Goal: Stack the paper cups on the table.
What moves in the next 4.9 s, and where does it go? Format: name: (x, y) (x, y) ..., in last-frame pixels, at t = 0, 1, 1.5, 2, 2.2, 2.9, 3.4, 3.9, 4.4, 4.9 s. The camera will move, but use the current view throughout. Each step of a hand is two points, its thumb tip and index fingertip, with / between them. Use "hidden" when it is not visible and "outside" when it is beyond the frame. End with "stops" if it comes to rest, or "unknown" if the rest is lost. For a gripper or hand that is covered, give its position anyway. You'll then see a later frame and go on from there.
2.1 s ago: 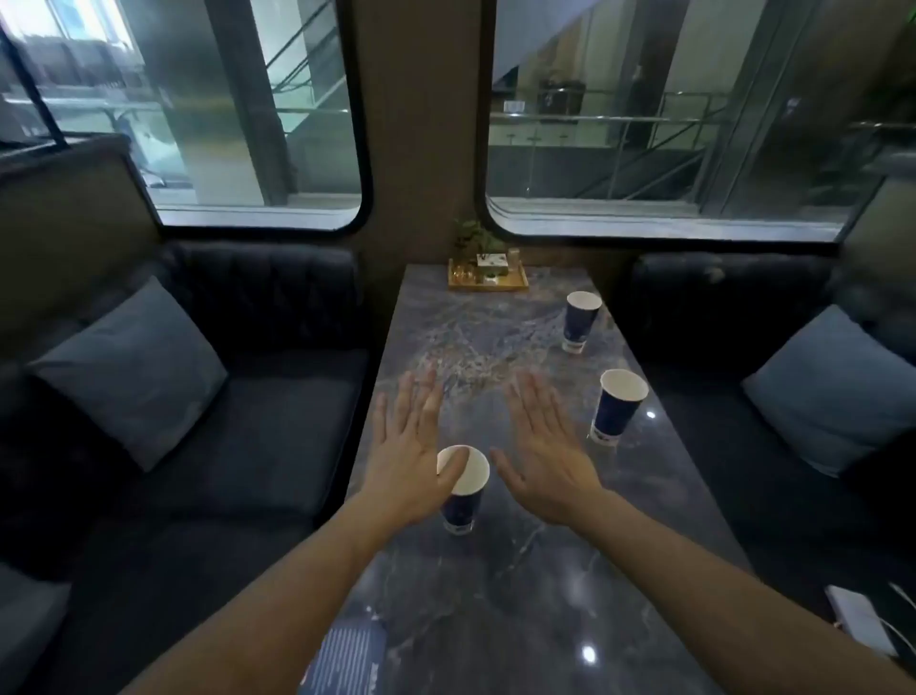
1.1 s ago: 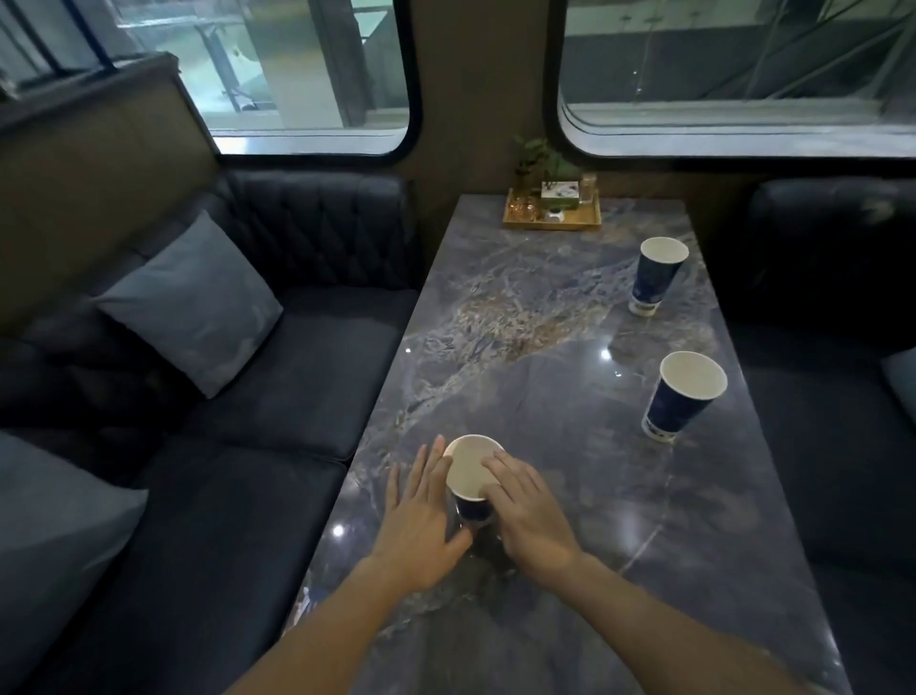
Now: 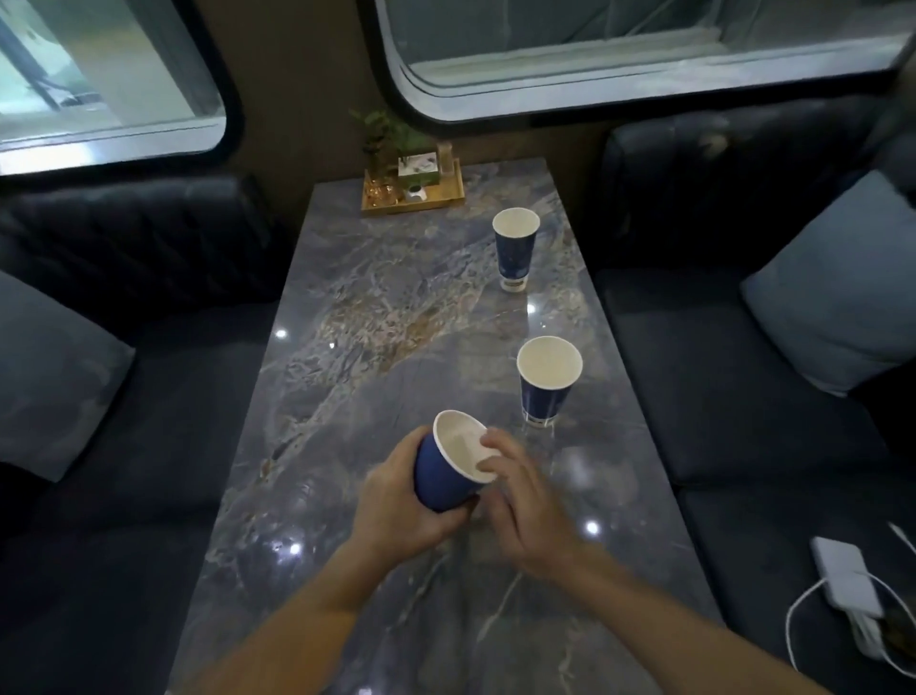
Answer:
blue paper cup: (452, 463) (443, 482) (437, 498) (440, 504) (441, 506) (472, 517) (474, 509) (473, 462) (468, 395) (446, 358)
blue paper cup: (545, 381) (534, 383) (546, 402) (540, 442) (529, 457) (492, 495) (493, 475) (490, 427) (485, 364) (459, 322)
left hand: (476, 504)/(443, 423) (466, 517)/(435, 449) (455, 538)/(424, 476) (460, 547)/(426, 480) (459, 551)/(428, 481) (490, 562)/(466, 491) (497, 543)/(473, 478) (493, 492)/(467, 425) (483, 409)/(460, 362) (468, 360)/(437, 313)
right hand: (490, 482)/(480, 459) (513, 370)/(524, 351) (553, 371)/(559, 351) (573, 399)/(567, 378) (560, 410)/(551, 389) (479, 478)/(468, 462) (479, 470)/(474, 470) (478, 426)/(469, 414) (484, 331)/(473, 331) (495, 233)/(512, 201)

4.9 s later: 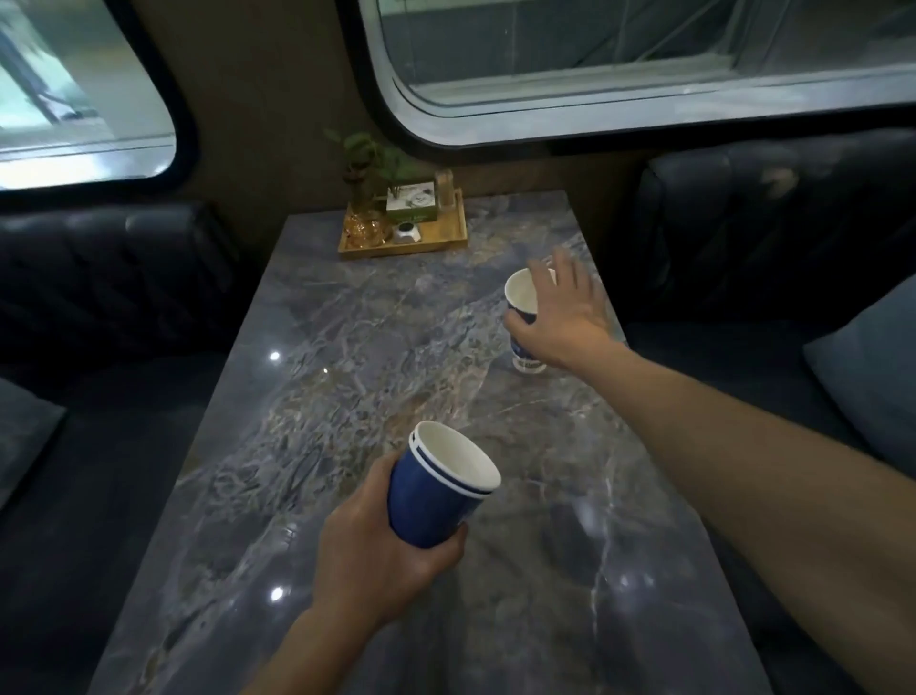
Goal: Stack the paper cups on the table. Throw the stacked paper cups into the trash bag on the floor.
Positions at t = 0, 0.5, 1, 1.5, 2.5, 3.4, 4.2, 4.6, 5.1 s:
blue paper cup: (432, 496) (404, 509) (389, 579) outside outside hidden hidden hidden hidden
blue paper cup: (452, 461) (424, 470) (408, 539) outside outside hidden hidden hidden hidden
blue paper cup: (527, 318) (521, 334) (531, 381) (524, 492) hidden hidden hidden hidden hidden
left hand: (465, 540)/(416, 452) (436, 555)/(390, 472) (424, 652)/(373, 546) outside unknown
right hand: (510, 309)/(533, 262) (487, 300)/(503, 278) (498, 351)/(509, 319) (515, 499)/(530, 464) unknown

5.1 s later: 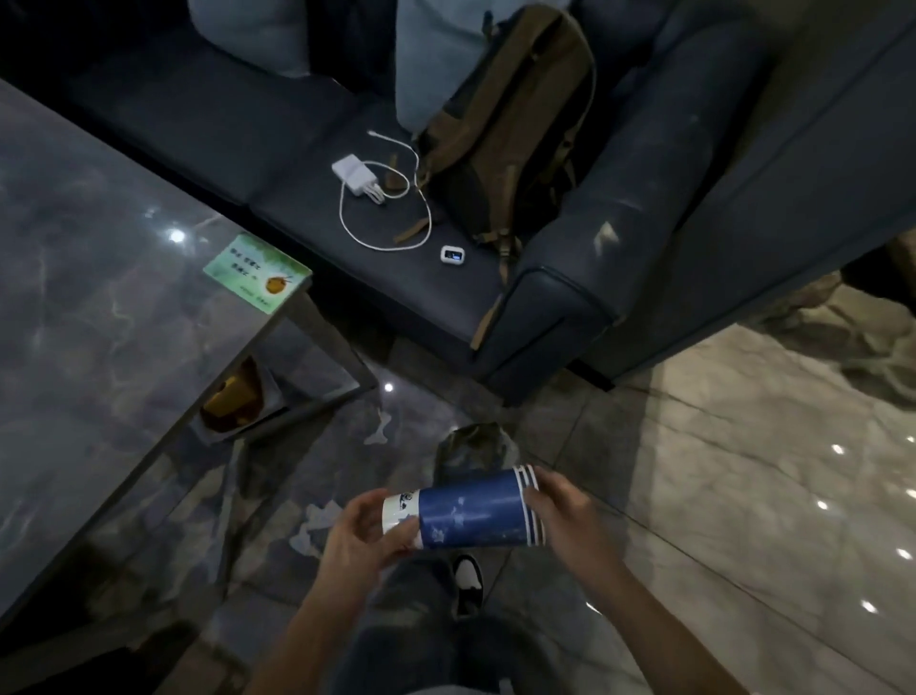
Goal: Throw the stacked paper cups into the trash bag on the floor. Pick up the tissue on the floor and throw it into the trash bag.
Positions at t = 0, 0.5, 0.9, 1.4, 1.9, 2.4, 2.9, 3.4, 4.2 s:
blue paper cup: (461, 513) (467, 482) (476, 466) (467, 460) (469, 460) (469, 453) (470, 454) (470, 454) hidden
blue paper cup: (525, 506) (516, 466) (508, 452) (486, 451) (486, 452) (481, 448) (483, 447) (483, 447) hidden
blue paper cup: (534, 504) (523, 464) (512, 451) (491, 449) (490, 450) (486, 445) (488, 445) (488, 445) hidden
left hand: (412, 535)/(396, 503) (433, 481)/(419, 486) (443, 475)/(442, 468) (441, 471)/(443, 469) (439, 482)/(437, 471) (443, 480)/(442, 470) (416, 500)/(421, 500) (354, 564)/(355, 564) (318, 556)/(317, 553)
right hand: (523, 488)/(520, 479) (510, 468)/(508, 465) (503, 450)/(502, 452) (481, 450)/(484, 453) (482, 449)/(484, 447) (485, 451)/(480, 451) (468, 480)/(464, 479) (407, 511)/(409, 514) (345, 529)/(339, 526)

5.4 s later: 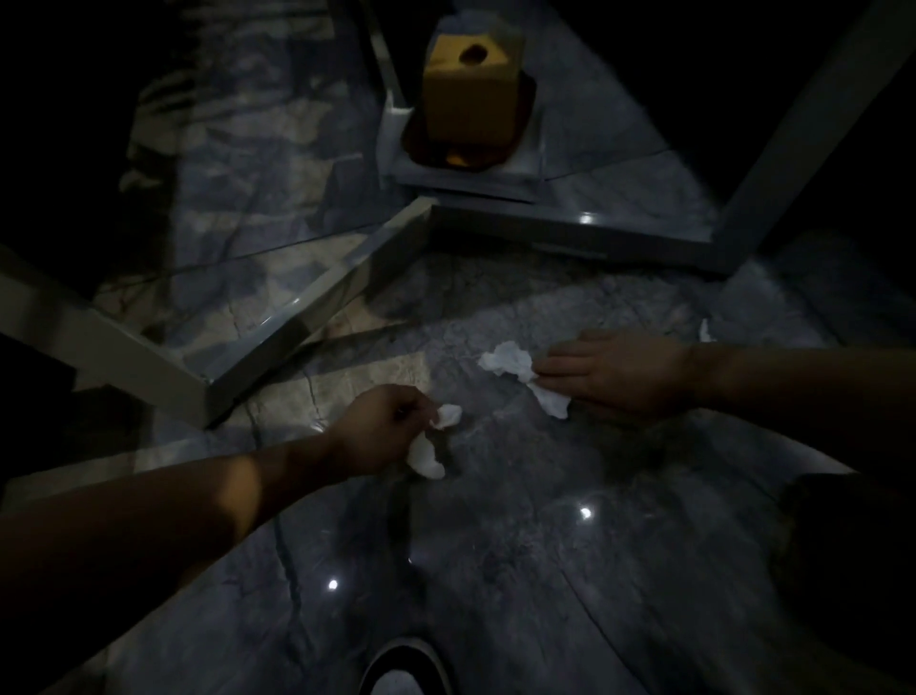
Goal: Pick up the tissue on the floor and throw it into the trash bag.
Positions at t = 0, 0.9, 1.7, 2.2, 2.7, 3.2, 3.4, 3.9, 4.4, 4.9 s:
small crumpled white tissue: (431, 438) hidden (515, 379) hidden hidden hidden hidden hidden hidden hidden
large crumpled white tissue: (524, 374) (616, 332) (550, 338) (542, 382) (544, 374) (551, 371) (555, 372) (552, 376) (540, 392) (530, 398)
thin twisted white tissue: (706, 331) (706, 331) (706, 331) (706, 331) (706, 331) (706, 331) (668, 369) (672, 365) (590, 350) (566, 339)
left hand: (424, 409)/(433, 424) (495, 358)/(504, 383) (510, 292)/(551, 355) (560, 310)/(596, 365) (548, 326)/(576, 358) (554, 322)/(553, 354) (563, 323)/(551, 351) (555, 328)/(546, 355) (567, 344)/(561, 382) (552, 366)/(548, 383)
right hand: (571, 399)/(527, 374) (660, 360)/(618, 320) (631, 381)/(572, 329) (615, 413)/(554, 369) (640, 383)/(576, 333) (725, 361)/(681, 325) (732, 387)/(679, 370) (736, 396)/(688, 355) (645, 376)/(604, 346) (619, 369)/(575, 335)

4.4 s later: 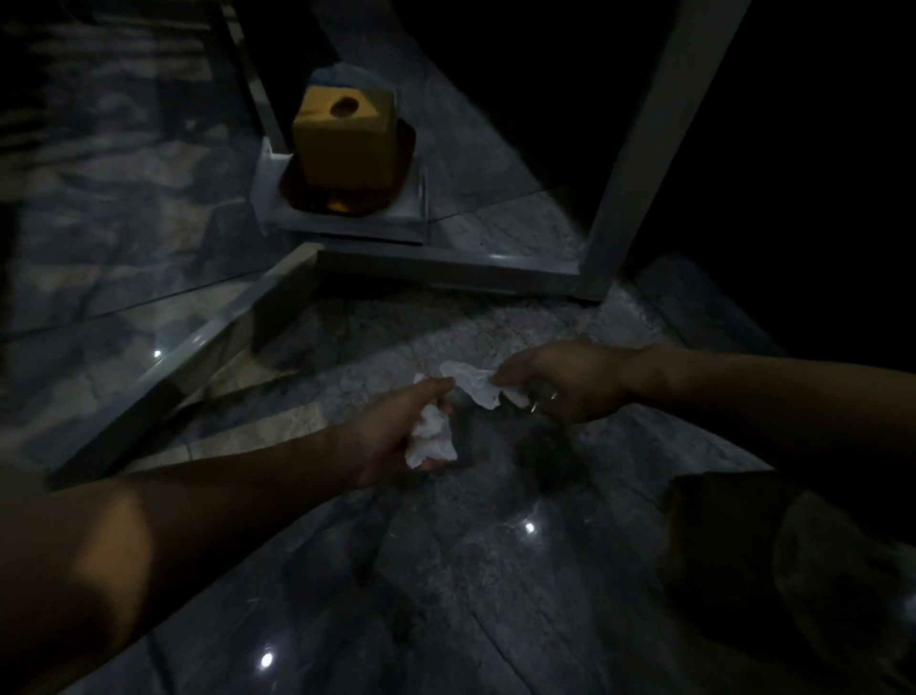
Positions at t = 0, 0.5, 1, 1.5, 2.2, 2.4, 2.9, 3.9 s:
large crumpled white tissue: (429, 434) (423, 440) (424, 456) (421, 444) (430, 419) (425, 418) (466, 411) outside
thin twisted white tissue: (479, 384) (454, 377) (469, 400) (477, 385) (435, 377) (437, 390) (467, 394) outside
left hand: (453, 382)/(449, 422) (443, 404)/(440, 423) (455, 431)/(445, 436) (446, 419)/(433, 440) (440, 348)/(479, 374) (447, 365)/(474, 377) (468, 345)/(517, 365) outside
right hand: (528, 406)/(491, 379) (502, 402)/(460, 373) (495, 387)/(488, 377) (498, 370)/(512, 388) (449, 436)/(424, 409) (469, 426)/(437, 403) (466, 391)/(474, 376) outside

